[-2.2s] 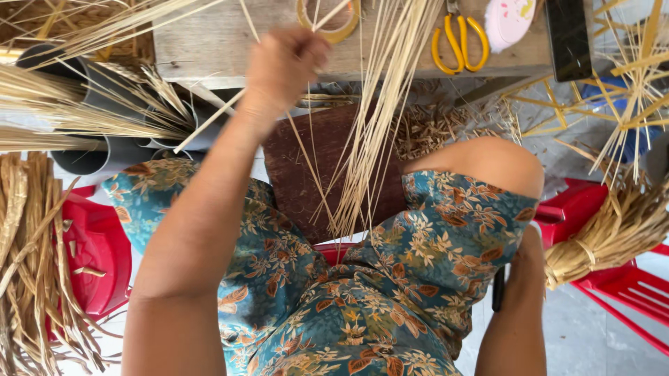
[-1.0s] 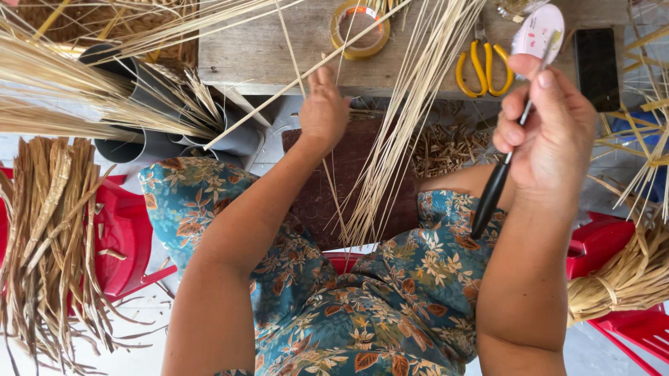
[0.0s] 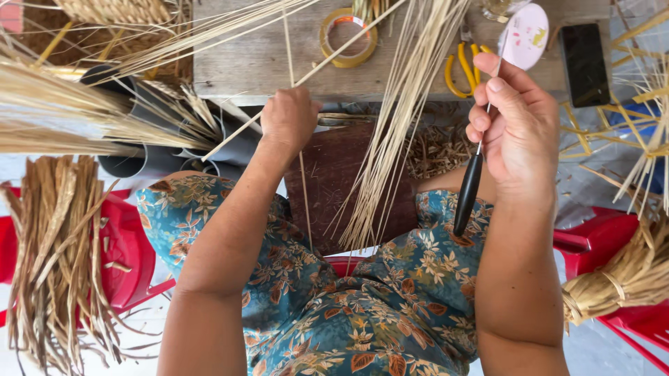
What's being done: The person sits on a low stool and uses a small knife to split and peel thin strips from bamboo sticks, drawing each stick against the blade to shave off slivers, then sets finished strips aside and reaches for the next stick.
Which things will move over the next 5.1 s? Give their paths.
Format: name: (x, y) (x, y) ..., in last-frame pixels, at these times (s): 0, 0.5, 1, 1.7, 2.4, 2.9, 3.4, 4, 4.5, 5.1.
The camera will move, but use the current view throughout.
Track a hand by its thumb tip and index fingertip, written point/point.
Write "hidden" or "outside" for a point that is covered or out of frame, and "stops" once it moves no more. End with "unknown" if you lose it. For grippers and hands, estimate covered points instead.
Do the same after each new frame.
small black-handled knife: (480, 146) (457, 161) (429, 225) (324, 337) outside outside outside outside stops
long bamboo stick: (295, 110) (288, 119) (125, 252) (272, 365) (262, 375) (255, 375) (261, 371) outside stops
left hand: (323, 105)/(307, 104) (297, 114)/(291, 117) (90, 277)/(98, 263) (282, 371)/(256, 342) (271, 362)/(267, 348) (268, 358)/(260, 346) (275, 360)/(266, 349) (273, 362)/(265, 356) (281, 362)/(268, 356) (274, 356)/(264, 354)
right hand: (495, 79)/(485, 59) (458, 88)/(443, 66) (424, 193)/(380, 148) (323, 349)/(295, 305) outside/(292, 328) outside/(286, 326) outside/(293, 333) outside/(295, 335) outside/(296, 336) outside/(295, 336)

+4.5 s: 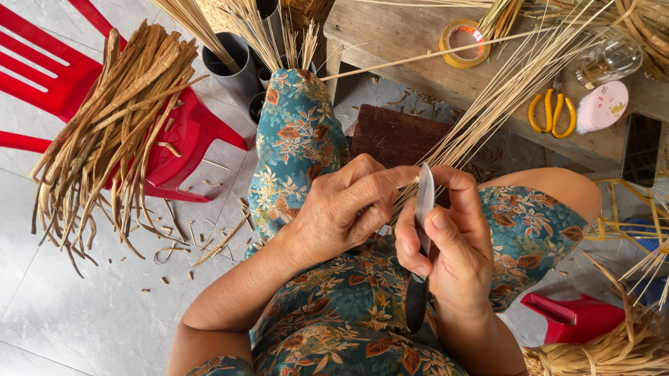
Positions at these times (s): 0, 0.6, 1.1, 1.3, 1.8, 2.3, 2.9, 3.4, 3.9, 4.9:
small black-handled knife: (421, 249) (423, 251) (420, 251) (421, 251) (420, 251) (418, 251) (416, 244) (438, 236) (345, 239) (391, 143)
long bamboo stick: (399, 188) (399, 187) (399, 189) (399, 187) (399, 188) (398, 190) (398, 178) (388, 187) (333, 69) (23, 131)
left hand: (392, 201)/(415, 169) (390, 193)/(409, 168) (394, 200)/(411, 168) (395, 193)/(411, 167) (394, 201)/(412, 166) (393, 197)/(411, 170) (396, 180)/(405, 166) (382, 198)/(383, 186) (294, 93)/(313, 86) outside
right hand: (441, 211)/(428, 174) (443, 218)/(427, 173) (440, 216)/(425, 174) (441, 216)/(427, 173) (438, 213)/(426, 172) (437, 211)/(426, 173) (435, 199)/(419, 164) (466, 191)/(454, 153) (326, 249)/(316, 229) (363, 154)/(362, 154)

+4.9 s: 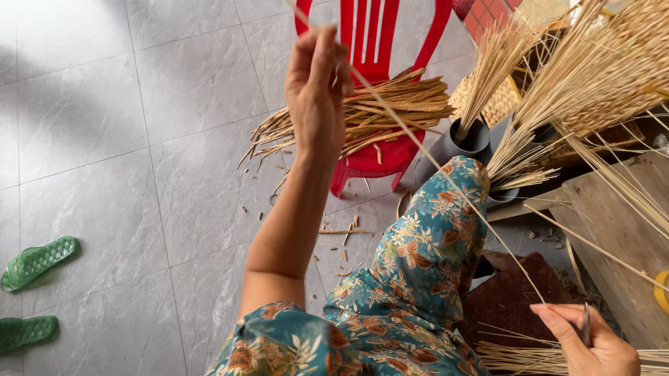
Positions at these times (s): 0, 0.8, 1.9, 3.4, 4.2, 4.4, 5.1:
small black-handled knife: (585, 332) (536, 334) outside outside outside outside outside
long bamboo stick: (392, 113) (427, 249) (484, 312) (488, 328) (479, 331) stops
left hand: (326, 44)/(331, 41) (494, 315)/(508, 302) (514, 324)/(530, 320) (559, 351)/(580, 339) (561, 353)/(585, 343) (562, 351)/(587, 344) (558, 357)/(581, 350)
right hand: (547, 313)/(542, 311) (517, 322)/(523, 309) outside/(584, 333) outside/(589, 348) outside/(587, 350) outside/(589, 352) outside/(588, 359)

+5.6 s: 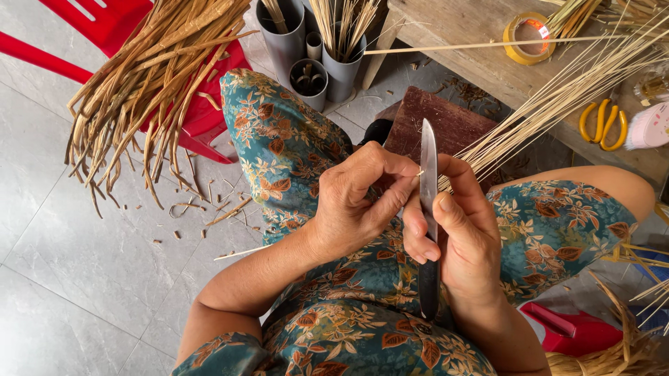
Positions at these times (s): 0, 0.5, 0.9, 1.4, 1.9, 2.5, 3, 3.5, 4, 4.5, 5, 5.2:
small black-handled knife: (429, 219) (440, 219) (442, 220) (471, 213) (454, 212) (483, 215) (456, 246) (403, 218) (355, 232) (447, 208) (429, 215) (504, 212)
long bamboo stick: (340, 214) (367, 200) (374, 198) (392, 192) (393, 193) (398, 203) (346, 121) (259, 112) (151, 101) (213, 128) (310, 196) (385, 191)
left hand: (413, 177)/(411, 171) (413, 179)/(417, 169) (416, 184)/(416, 176) (402, 192)/(402, 185) (400, 194)/(402, 187) (398, 206)/(402, 203) (355, 66)/(367, 72) unknown
right hand: (449, 197)/(429, 161) (465, 197)/(446, 161) (469, 197)/(448, 160) (501, 192)/(464, 150) (459, 202)/(461, 152) (502, 176)/(509, 153) (467, 190)/(448, 167) (365, 219)/(362, 212) (331, 237)/(323, 220) (420, 202)/(413, 190) (407, 217)/(408, 208) (515, 206)/(475, 169)

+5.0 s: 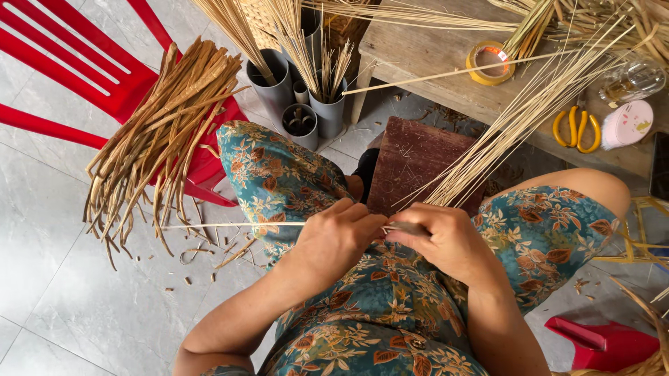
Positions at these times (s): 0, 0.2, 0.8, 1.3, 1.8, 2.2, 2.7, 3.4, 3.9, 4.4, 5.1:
small black-handled knife: (416, 230) (477, 217) (426, 237) (424, 250) (422, 250) (420, 249) (420, 247) (422, 243) (412, 260) (417, 238) (400, 242)
long bamboo stick: (303, 223) (369, 211) (393, 199) (395, 199) (396, 199) (395, 201) (399, 202) (404, 193) (370, 205) (413, 160) (417, 138)
left hand: (380, 234)/(385, 215) (389, 216)/(404, 194) (398, 204)/(407, 184) (400, 205)/(407, 183) (402, 206)/(407, 180) (400, 205)/(406, 176) (400, 206)/(406, 184) (398, 196)/(397, 176) (434, 161)/(427, 157) (424, 167)/(427, 142) unknown
right hand: (396, 234)/(396, 225) (482, 210)/(447, 181) (433, 216)/(412, 176) (436, 225)/(416, 181) (430, 225)/(414, 183) (429, 222)/(413, 183) (428, 222)/(414, 188) (428, 209)/(419, 186) (398, 212)/(384, 191) (410, 189)/(395, 178) (382, 198)/(375, 197)

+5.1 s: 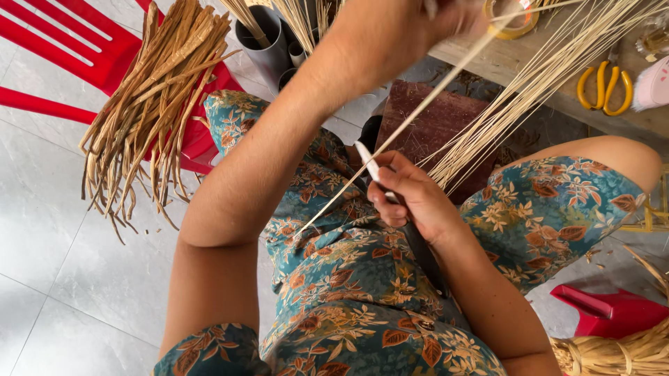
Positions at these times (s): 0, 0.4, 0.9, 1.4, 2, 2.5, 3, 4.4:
small black-handled knife: (403, 217) (426, 210) (413, 205) (413, 209) (431, 202) (446, 199) (451, 192) (527, 173)
long bamboo stick: (423, 104) (432, 116) (431, 84) (420, 57) (445, 47) (455, 107) (465, 109) (515, 76)
right hand: (385, 171)/(377, 169) (415, 153)/(403, 151) (398, 161)/(388, 156) (396, 164)/(389, 163) (423, 151)/(404, 149) (449, 149)/(439, 146) (454, 143)/(452, 145) (557, 141)/(547, 129)

